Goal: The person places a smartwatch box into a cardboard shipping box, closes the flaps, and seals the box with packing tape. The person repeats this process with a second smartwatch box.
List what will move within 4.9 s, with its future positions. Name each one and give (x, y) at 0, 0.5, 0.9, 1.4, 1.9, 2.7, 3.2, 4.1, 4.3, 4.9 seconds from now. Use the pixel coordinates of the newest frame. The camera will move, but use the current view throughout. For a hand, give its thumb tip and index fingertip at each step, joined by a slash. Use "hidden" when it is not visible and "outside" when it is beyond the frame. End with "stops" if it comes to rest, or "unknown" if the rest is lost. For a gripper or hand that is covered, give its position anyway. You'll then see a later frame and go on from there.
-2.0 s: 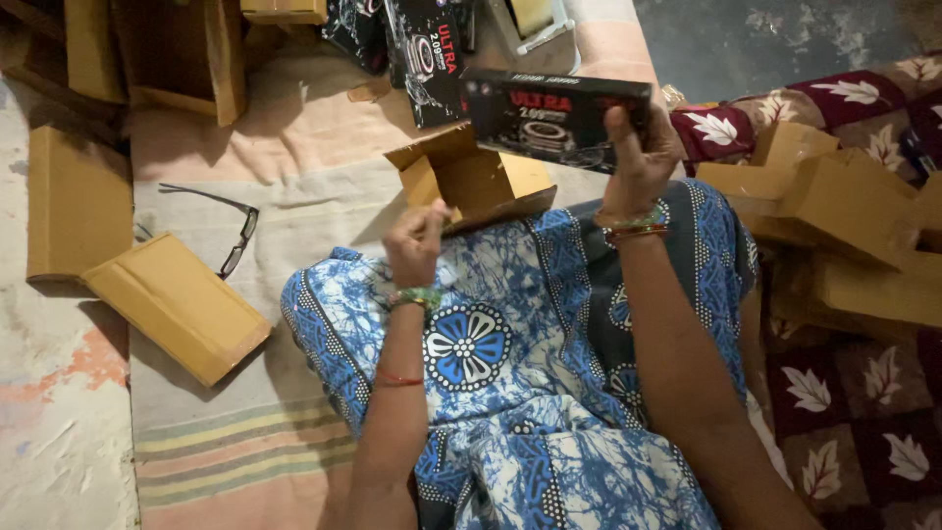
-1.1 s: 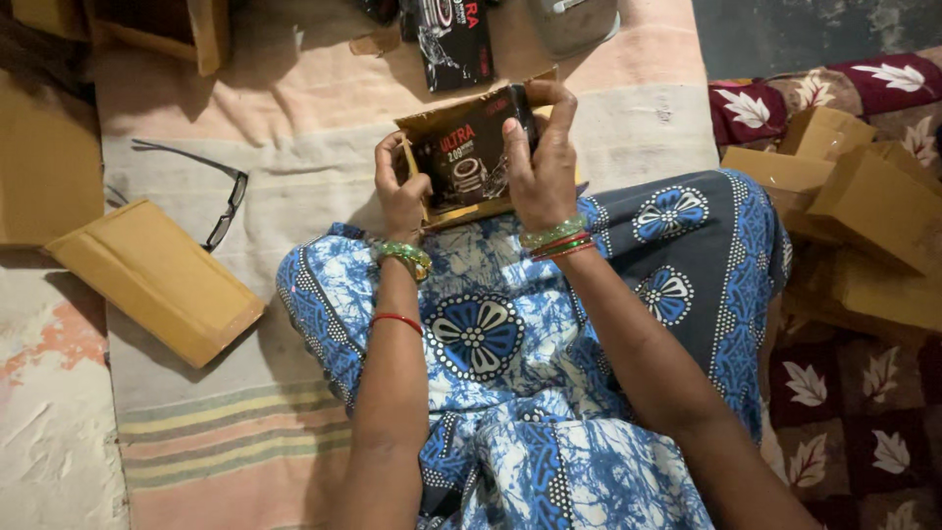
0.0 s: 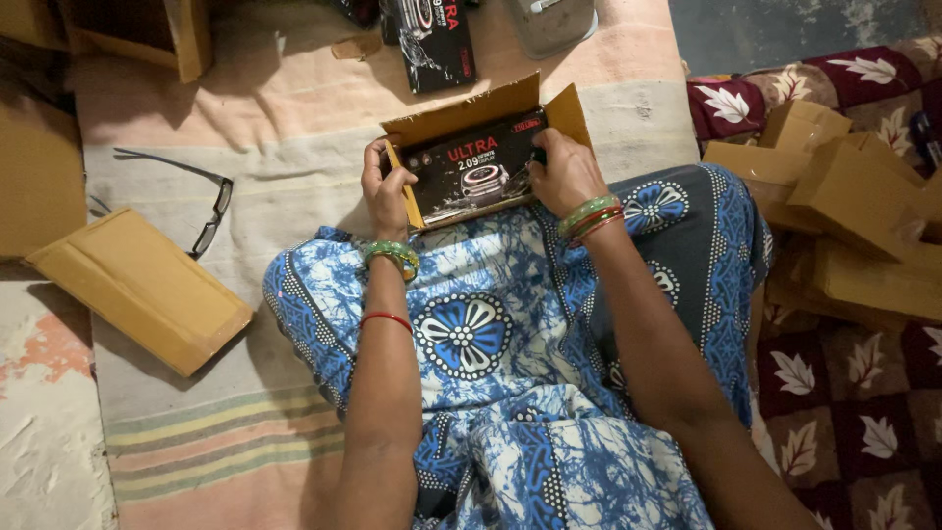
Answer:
left hand: (405, 175)/(397, 141) (413, 162)/(407, 139) (433, 164)/(418, 143) (448, 178)/(417, 152) (436, 177)/(411, 152) (439, 182)/(420, 168) (431, 179)/(423, 169) (500, 207)/(475, 162) (490, 200)/(475, 159) (497, 201)/(476, 162)
right hand: (534, 167)/(538, 139) (509, 162)/(519, 136) (505, 211)/(496, 141) (508, 194)/(497, 139) (556, 160)/(538, 156) (528, 145)/(547, 114) (523, 154)/(529, 97) (527, 149)/(534, 110) (571, 25)/(599, 9) outside

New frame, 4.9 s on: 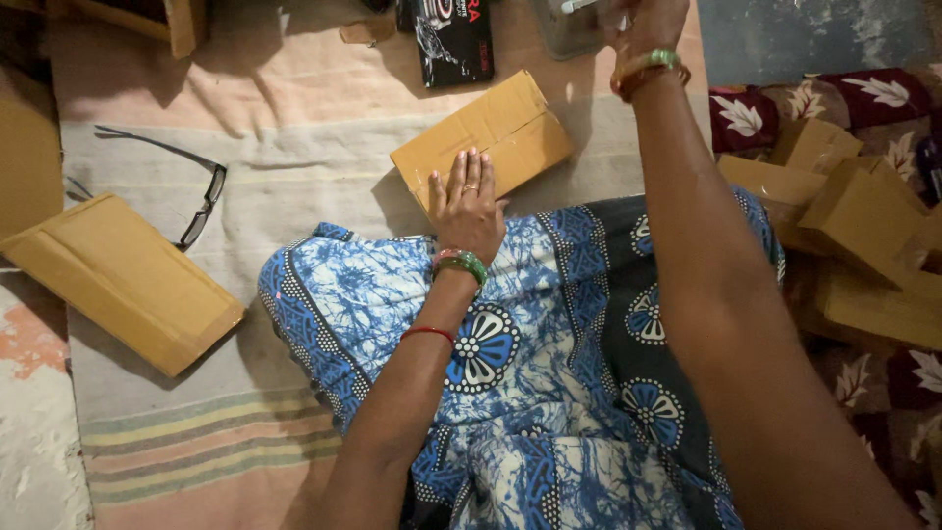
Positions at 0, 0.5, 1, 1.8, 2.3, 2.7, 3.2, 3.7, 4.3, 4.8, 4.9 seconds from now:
strip of clear packing tape: hidden (608, 13) (600, 24) (492, 139) (483, 145) (468, 153) hidden hidden hidden (481, 155) (483, 157)
left hand: (505, 200)/(485, 157) (505, 202)/(484, 157) (509, 200)/(487, 155) (509, 197)/(481, 170) (513, 198)/(480, 163) (469, 172)/(438, 162) (438, 171)/(421, 168) (422, 168)/(397, 171) (419, 167)/(414, 174) (440, 181)/(425, 176) (444, 184)/(426, 179)
right hand: outside (605, 21)/(611, 23) (608, 24)/(614, 26) (503, 131)/(501, 125) (502, 126)/(481, 32) (494, 136)/(534, 53) (457, 194)/(462, 135) (458, 180)/(475, 122) (474, 158)/(483, 105) (527, 128)/(543, 85) (533, 128)/(546, 93)

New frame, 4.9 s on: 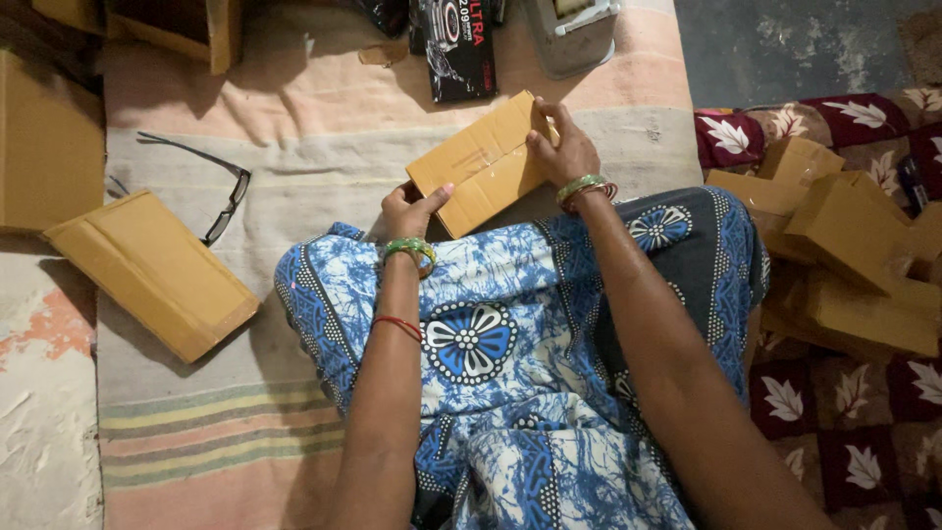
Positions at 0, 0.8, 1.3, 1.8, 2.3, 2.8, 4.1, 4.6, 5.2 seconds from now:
brown cardboard shipping box: (480, 163) (495, 141) (494, 160) (499, 161) (499, 161) (498, 161) (501, 159) (509, 129) (485, 131)
strip of clear packing tape: (484, 160) hidden hidden hidden hidden hidden hidden hidden (481, 135)
left hand: (447, 186)/(431, 183) (424, 185)/(427, 151) (430, 174)/(421, 172) (437, 175)/(423, 178) (441, 175)/(425, 181) (440, 174)/(426, 181) (432, 169)/(426, 188) (419, 171)/(402, 142) (427, 165)/(405, 153)
right hand: (531, 134)/(544, 103) (583, 127)/(578, 119) (516, 159)/(514, 117) (501, 160)/(500, 119) (542, 139)/(561, 107) (542, 138)/(568, 102) (518, 153)/(550, 103) (592, 98)/(576, 90) (501, 162)/(509, 121)

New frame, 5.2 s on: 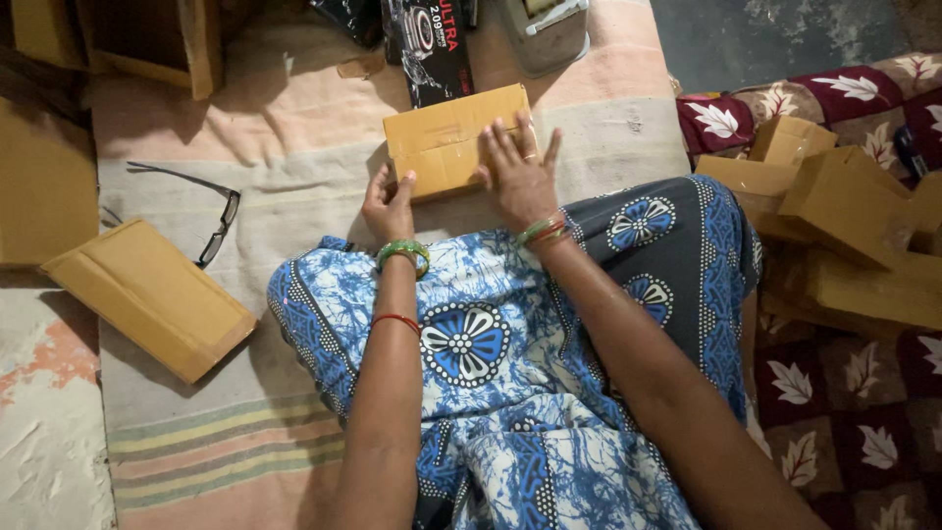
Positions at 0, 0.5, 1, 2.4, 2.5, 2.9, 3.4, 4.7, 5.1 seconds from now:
brown cardboard shipping box: (459, 140) (458, 144) (457, 145) (838, 103) (915, 172) (841, 325) stops
left hand: (409, 176)/(387, 164) (418, 171)/(407, 154) (418, 171)/(407, 156) (445, 185)/(444, 177) (448, 185)/(447, 176) (448, 181)/(449, 173) (395, 161)/(397, 151) (364, 140)/(364, 129) (369, 138)/(370, 129)
right hand: (481, 168)/(487, 128) (473, 169)/(488, 123) (500, 154)/(530, 113) (867, 161)/(853, 126) (909, 212)/(897, 173) (875, 195)/(856, 169) (495, 114)/(523, 79) unknown

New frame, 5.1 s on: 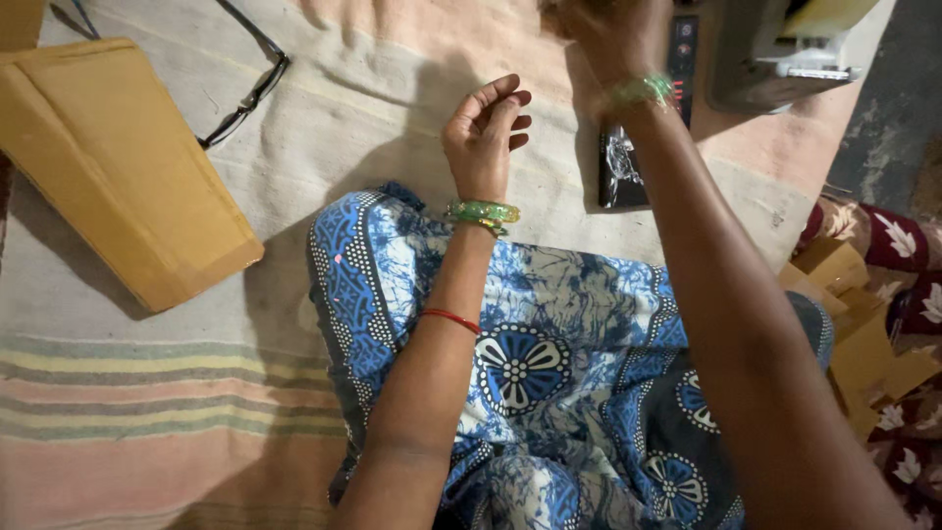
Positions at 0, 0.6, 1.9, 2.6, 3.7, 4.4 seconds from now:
scrap of brown tape: (556, 18) (621, 197) (606, 215) hidden hidden hidden
left hand: (511, 96)/(514, 79) (626, 187)/(617, 190) (598, 205)/(602, 193) (580, 156)/(568, 142) (621, 176)/(622, 137) (619, 156)/(622, 125)
right hand: (562, 15)/outside (642, 198)/(634, 183) (625, 215)/(632, 203) (737, 75)/(790, 54) (637, 232)/(667, 171) (633, 211)/(657, 153)

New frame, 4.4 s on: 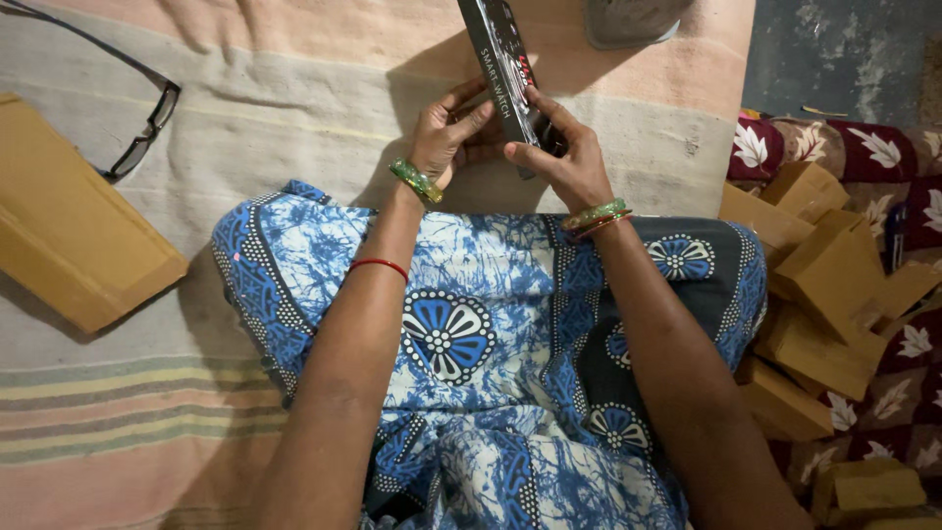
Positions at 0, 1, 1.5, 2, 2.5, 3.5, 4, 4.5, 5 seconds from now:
black smartwatch box with lift-off lid: (506, 74) (482, 89) (470, 98) (485, 129) (505, 117) (527, 123) (523, 127) (521, 114) (458, 109)
white tray holding a smartwatch: hidden (474, 114) (459, 118) (470, 139) (453, 127) (380, 88) (362, 85) (442, 112) (439, 138)
left hand: (490, 102)/(494, 73) (463, 109)/(465, 56) (433, 92)/(451, 48) (447, 104)/(431, 25) (435, 86)/(460, 62) (321, 67)/(349, 45) (305, 69)/(324, 46) (409, 78)/(435, 79) (412, 75)/(442, 67)
right hand: (510, 151)/(528, 92) (502, 160)/(504, 105) (497, 167)/(495, 107) (487, 157)/(507, 83) (514, 126)/(511, 94) (576, 93)/(534, 95) (574, 94)/(542, 94) (531, 119)/(523, 86) (463, 162)/(489, 86)

